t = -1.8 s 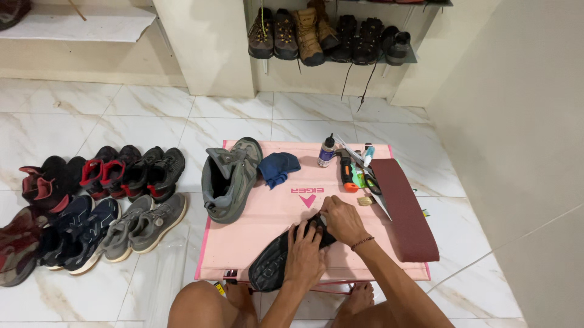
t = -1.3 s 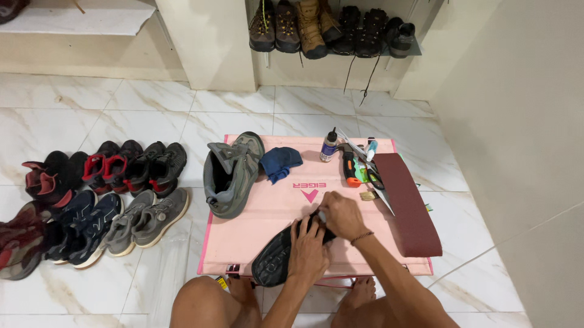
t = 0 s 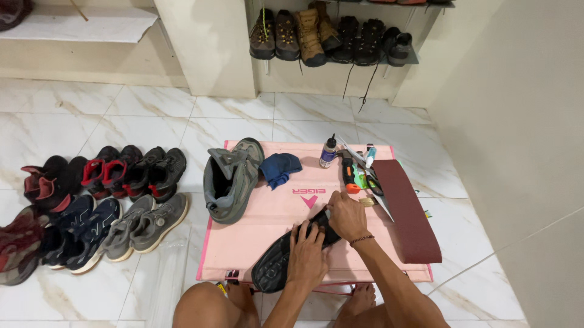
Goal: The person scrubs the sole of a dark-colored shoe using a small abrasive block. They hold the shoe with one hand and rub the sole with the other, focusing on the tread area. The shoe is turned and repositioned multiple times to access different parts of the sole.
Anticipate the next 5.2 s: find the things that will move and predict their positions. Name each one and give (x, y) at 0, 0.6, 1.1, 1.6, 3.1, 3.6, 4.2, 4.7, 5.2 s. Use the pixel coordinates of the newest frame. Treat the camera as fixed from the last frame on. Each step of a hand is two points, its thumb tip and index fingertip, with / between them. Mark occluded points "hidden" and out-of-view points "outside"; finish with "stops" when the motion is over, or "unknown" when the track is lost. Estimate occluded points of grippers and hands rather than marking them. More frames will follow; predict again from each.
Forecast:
small maroon sandpaper piece: (328, 212) (328, 212) (339, 215) hidden (367, 205) (379, 199) (351, 203) (326, 210) (333, 204)
left hand: (325, 250)/(323, 230) (325, 250)/(323, 230) (323, 252)/(323, 228) (327, 248)/(321, 226) (326, 237)/(305, 217) (333, 248)/(323, 221) (347, 210)/(349, 187) (335, 195)/(328, 188) (334, 226)/(326, 190)
right hand: (330, 206)/(334, 203) (331, 206)/(335, 203) (340, 207)/(344, 208) (343, 206)/(343, 206) (370, 196)/(353, 200) (371, 192)/(368, 202) (345, 201)/(337, 203) (340, 202)/(339, 195) (342, 198)/(346, 187)

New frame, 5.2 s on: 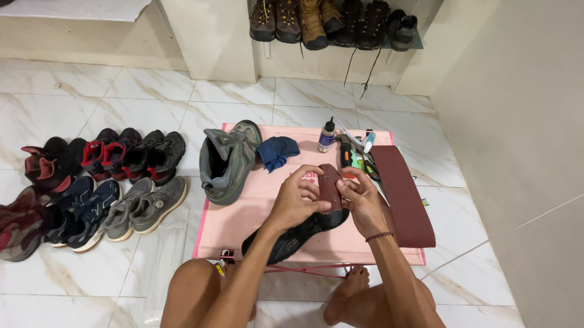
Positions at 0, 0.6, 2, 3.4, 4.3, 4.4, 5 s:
small maroon sandpaper piece: (329, 188) (326, 188) (370, 188) hidden hidden hidden hidden
left hand: (329, 209)/(322, 173) (322, 189)/(319, 186) (336, 231)/(336, 212) (335, 232)/(341, 216) stops
right hand: (338, 182)/(343, 171) (334, 188)/(328, 189) (373, 181)/(366, 178) (362, 213)/(353, 208) (360, 206)/(355, 206) (347, 201)/(344, 195) (360, 216)/(353, 211)

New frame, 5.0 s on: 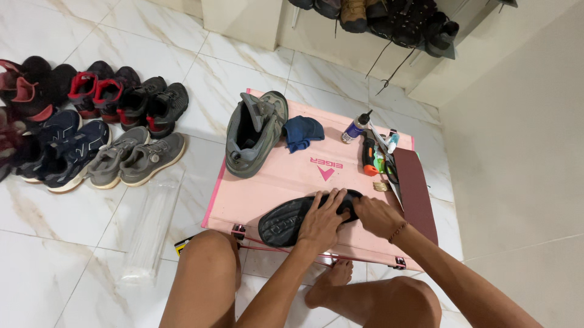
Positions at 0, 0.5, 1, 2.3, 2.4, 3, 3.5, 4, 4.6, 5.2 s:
left hand: (343, 225)/(349, 214) (344, 224)/(349, 211) (343, 225)/(349, 211) (338, 229)/(343, 220) (338, 229)/(342, 221) (340, 230)/(342, 226) (340, 227)/(340, 224) stops
right hand: (367, 214)/(360, 208) (368, 199)/(354, 191) (373, 204)/(361, 199) (364, 201)/(362, 196) (364, 207)/(363, 199) (360, 197)/(357, 191) (368, 203)/(363, 197) (358, 196)/(356, 190) (359, 199)/(358, 193) (367, 207)/(359, 196)

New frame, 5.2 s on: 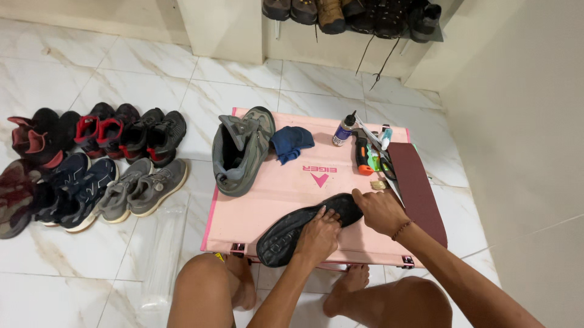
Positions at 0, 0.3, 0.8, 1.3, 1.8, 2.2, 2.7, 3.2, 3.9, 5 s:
left hand: (339, 232)/(341, 227) (342, 232)/(343, 228) (337, 232)/(342, 227) (332, 232)/(341, 227) (336, 232)/(342, 227) (339, 232)/(340, 229) (339, 233)/(341, 228) (338, 233)/(333, 217) (330, 227)/(323, 209) (330, 242)/(324, 222)
right hand: (369, 209)/(359, 199) (364, 206)/(359, 200) (352, 201)/(346, 192) (363, 210)/(356, 202) (358, 203)/(348, 194) (358, 209)/(348, 197) (358, 211)/(359, 209) (360, 197)/(371, 189) (366, 185)/(366, 180) (330, 210)/(329, 212)

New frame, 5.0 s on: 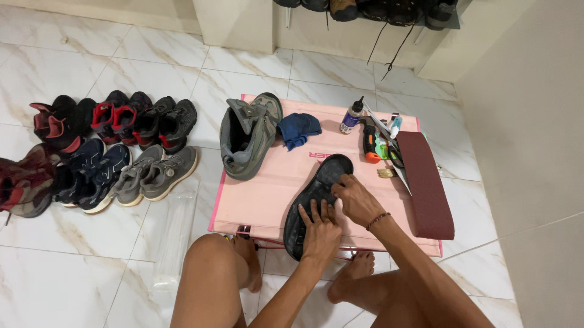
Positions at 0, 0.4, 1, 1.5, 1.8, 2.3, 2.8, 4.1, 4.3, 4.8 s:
black shoe sole: (315, 205) (314, 204) (315, 207) (315, 205) (320, 205) (325, 210) (323, 210) (323, 215) stops
small maroon sandpaper piece: hidden hidden hidden hidden (342, 193) (345, 196) (337, 194) (335, 185) (329, 199) (334, 185)
left hand: (334, 225)/(329, 205) (333, 228)/(331, 206) (332, 230)/(329, 208) (335, 227)/(330, 209) (325, 194)/(308, 183) (324, 191)/(313, 177) (320, 206)/(332, 176) (320, 209)/(321, 181) (316, 207)/(314, 181) (320, 214)/(323, 184)
right hand: (335, 193)/(334, 196) (329, 203)/(327, 206) (346, 190)/(345, 194) (346, 195)/(340, 199) (344, 198)/(340, 194) (341, 192)/(344, 185) (339, 197)/(337, 194) (332, 184)/(336, 184) (328, 197)/(331, 197) (331, 184)/(334, 184)

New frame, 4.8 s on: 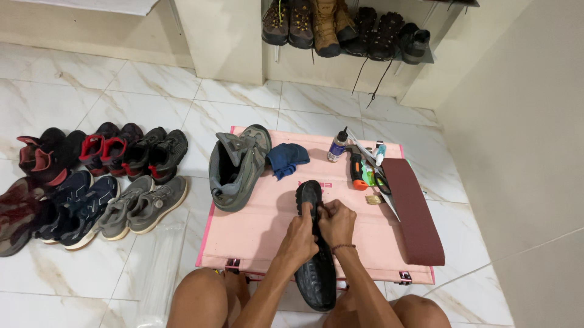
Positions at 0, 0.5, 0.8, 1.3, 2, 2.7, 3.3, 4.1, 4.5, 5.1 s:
small maroon sandpaper piece: (323, 210) (321, 222) (320, 217) (320, 211) (323, 217) (319, 234) (335, 234) (341, 231) (337, 231) (319, 221)
left hand: (310, 241)/(312, 211) (308, 236)/(308, 206) (307, 234)/(308, 206) (307, 234)/(303, 207) (307, 239)/(309, 214) (304, 242)/(305, 218) (308, 243)/(311, 215) (323, 247)/(327, 229) (323, 245)/(323, 232) (319, 260)/(312, 228)
right hand: (321, 210)/(324, 210) (320, 221)/(322, 222) (321, 215)/(323, 217) (317, 209)/(321, 210) (322, 216)/(324, 220) (320, 231)/(322, 236) (334, 230)/(339, 238) (340, 224)/(344, 229) (336, 226)/(340, 231) (319, 220)/(320, 223)

